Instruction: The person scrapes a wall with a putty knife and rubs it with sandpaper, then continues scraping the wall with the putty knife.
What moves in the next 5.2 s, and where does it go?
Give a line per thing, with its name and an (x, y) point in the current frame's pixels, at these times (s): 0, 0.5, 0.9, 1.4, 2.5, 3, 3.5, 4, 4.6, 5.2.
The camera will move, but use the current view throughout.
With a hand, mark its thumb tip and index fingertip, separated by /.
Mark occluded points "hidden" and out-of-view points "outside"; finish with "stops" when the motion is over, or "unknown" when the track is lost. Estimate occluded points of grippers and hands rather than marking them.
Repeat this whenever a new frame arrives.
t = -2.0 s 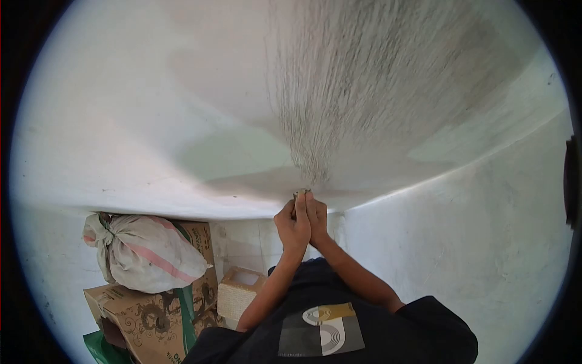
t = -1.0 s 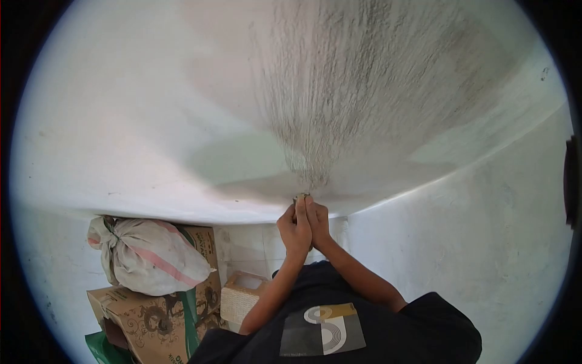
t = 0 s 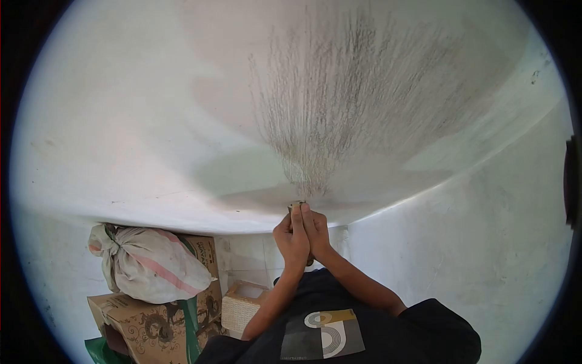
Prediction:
putty knife with dark handle: (301, 224) (303, 225) (306, 232) (315, 236) (315, 225) (311, 220) (303, 223) (300, 218) (297, 220) (300, 224)
left hand: (296, 205)/(303, 216) (297, 207)/(305, 219) (299, 211)/(308, 219) (314, 220)/(325, 227) (318, 212)/(325, 227) (317, 204)/(324, 223) (307, 213)/(314, 228) (305, 201)/(317, 214) (299, 209)/(310, 222) (302, 208)/(312, 220)
right hand: (304, 207)/(295, 223) (307, 207)/(298, 225) (308, 208)/(299, 224) (319, 232)/(310, 243) (314, 232)/(311, 217) (303, 227)/(305, 207) (301, 235)/(301, 218) (297, 219)/(294, 216) (294, 219)/(287, 222) (302, 226)/(298, 228)

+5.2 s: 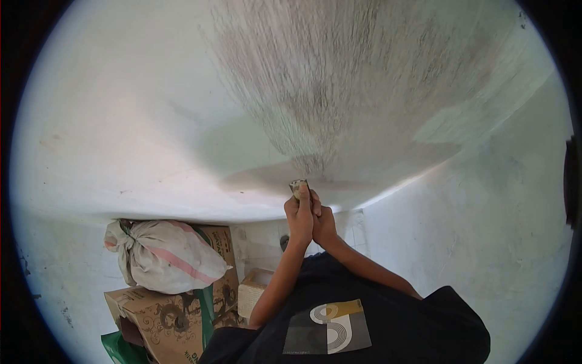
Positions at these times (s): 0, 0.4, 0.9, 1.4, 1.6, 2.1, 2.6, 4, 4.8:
putty knife with dark handle: (304, 201) (296, 193) (299, 192) (302, 192) (305, 196) (307, 197) (305, 193) (310, 196) (316, 194)
left hand: (303, 184)/(316, 197) (295, 178)/(310, 194) (300, 182)/(313, 198) (304, 176)/(315, 193) (307, 181)/(319, 198) (309, 179)/(320, 196) (306, 177)/(317, 194) (314, 177)/(326, 195) (322, 179)/(333, 197)
right hand: (306, 203)/(304, 206) (301, 203)/(300, 203) (303, 205)/(303, 201) (305, 199)/(303, 205) (306, 204)/(304, 207) (305, 201)/(303, 197) (305, 201)/(300, 196) (312, 207)/(309, 207) (318, 204)/(316, 210)

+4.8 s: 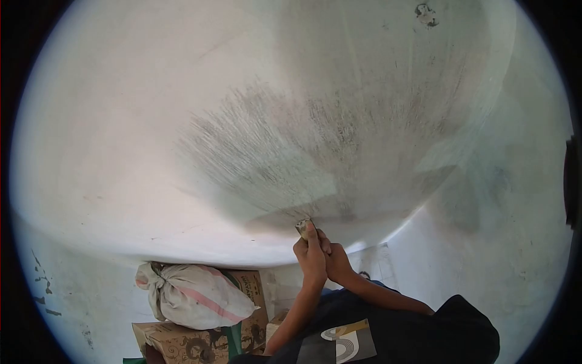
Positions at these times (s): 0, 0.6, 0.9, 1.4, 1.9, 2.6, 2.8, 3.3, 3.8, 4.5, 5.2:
putty knife with dark handle: (311, 237) (292, 224) (285, 214) (320, 269) (374, 345) outside outside outside outside (345, 263) (350, 231)
left hand: (310, 224)/(323, 238) (285, 210)/(308, 224) (282, 198)/(304, 214) (314, 235)/(327, 244) (279, 351)/(286, 349) outside outside outside outside (334, 257)/(349, 258) (343, 228)/(350, 223)
right hand: (315, 245)/(317, 250) (304, 235)/(302, 233) (301, 227)/(301, 229) (321, 257)/(316, 272) (370, 343)/(369, 339) outside outside outside outside (344, 245)/(332, 257) (345, 221)/(343, 238)

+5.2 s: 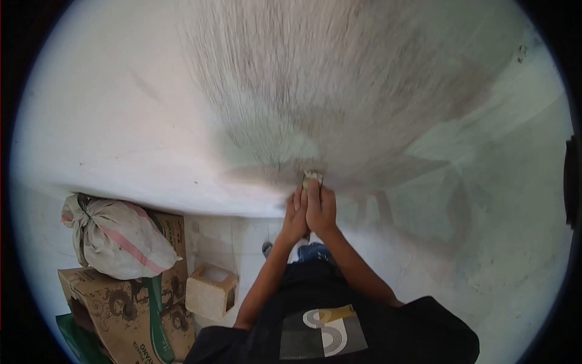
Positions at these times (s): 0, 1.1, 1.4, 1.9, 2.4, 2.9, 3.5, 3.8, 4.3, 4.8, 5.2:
putty knife with dark handle: (311, 198) (313, 203) (311, 205) (313, 207) (309, 203) (311, 200) (283, 208) (281, 207) (276, 205) stops
left hand: (303, 193)/(308, 189) (308, 198)/(312, 195) (308, 198)/(312, 194) (306, 199)/(312, 199) (306, 202)/(309, 202) (310, 197)/(313, 194) (280, 204)/(288, 203) (276, 204)/(285, 204) (272, 201)/(283, 203) stops
right hand: (313, 185)/(304, 204) (314, 188)/(305, 203) (313, 188)/(304, 205) (313, 190)/(302, 207) (309, 189)/(300, 206) (311, 183)/(300, 203) (278, 192)/(273, 210) (278, 191)/(273, 209) (273, 191)/(269, 210) stops

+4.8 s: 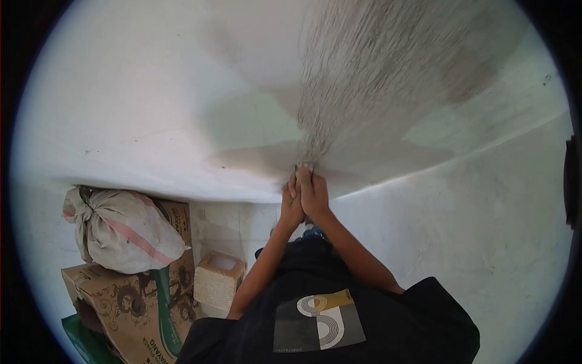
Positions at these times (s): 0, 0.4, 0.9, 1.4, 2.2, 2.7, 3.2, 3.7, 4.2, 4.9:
putty knife with dark handle: (306, 188) (304, 188) (304, 188) (301, 188) (301, 186) (301, 185) (300, 188) (302, 186) (303, 175) (303, 172)
left hand: (302, 184)/(308, 183) (299, 186)/(307, 182) (299, 183)/(308, 184) (296, 184)/(301, 181) (297, 182)/(303, 181) (298, 182)/(302, 176) (300, 180)/(302, 173) (298, 185)/(303, 183) (298, 178)/(304, 175) (294, 172)/(305, 174)
right hand: (303, 170)/(299, 191) (302, 172)/(296, 191) (303, 170)/(298, 191) (299, 172)/(296, 193) (299, 162)/(295, 183) (298, 162)/(295, 183) (298, 167)/(293, 186) (301, 170)/(292, 191) (299, 153)/(290, 180) (302, 145)/(293, 179)

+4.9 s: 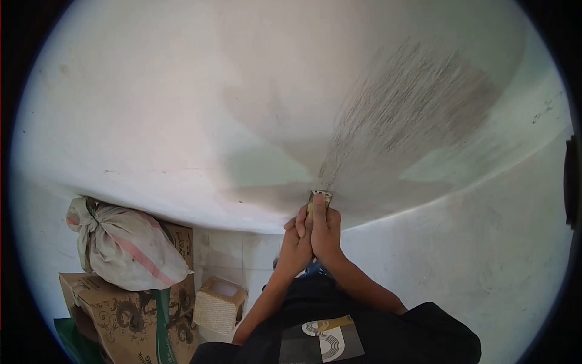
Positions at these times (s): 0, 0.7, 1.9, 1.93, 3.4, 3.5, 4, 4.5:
putty knife with dark handle: (317, 214) (321, 216) (322, 215) (321, 214) (329, 213) (326, 205) (324, 202) (323, 211)
left hand: (310, 214)/(318, 215) (315, 219)/(322, 221) (315, 215)/(325, 220) (316, 215)/(325, 219) (323, 213)/(328, 213) (321, 207)/(329, 212) (314, 211)/(320, 202) (317, 215)/(325, 220)

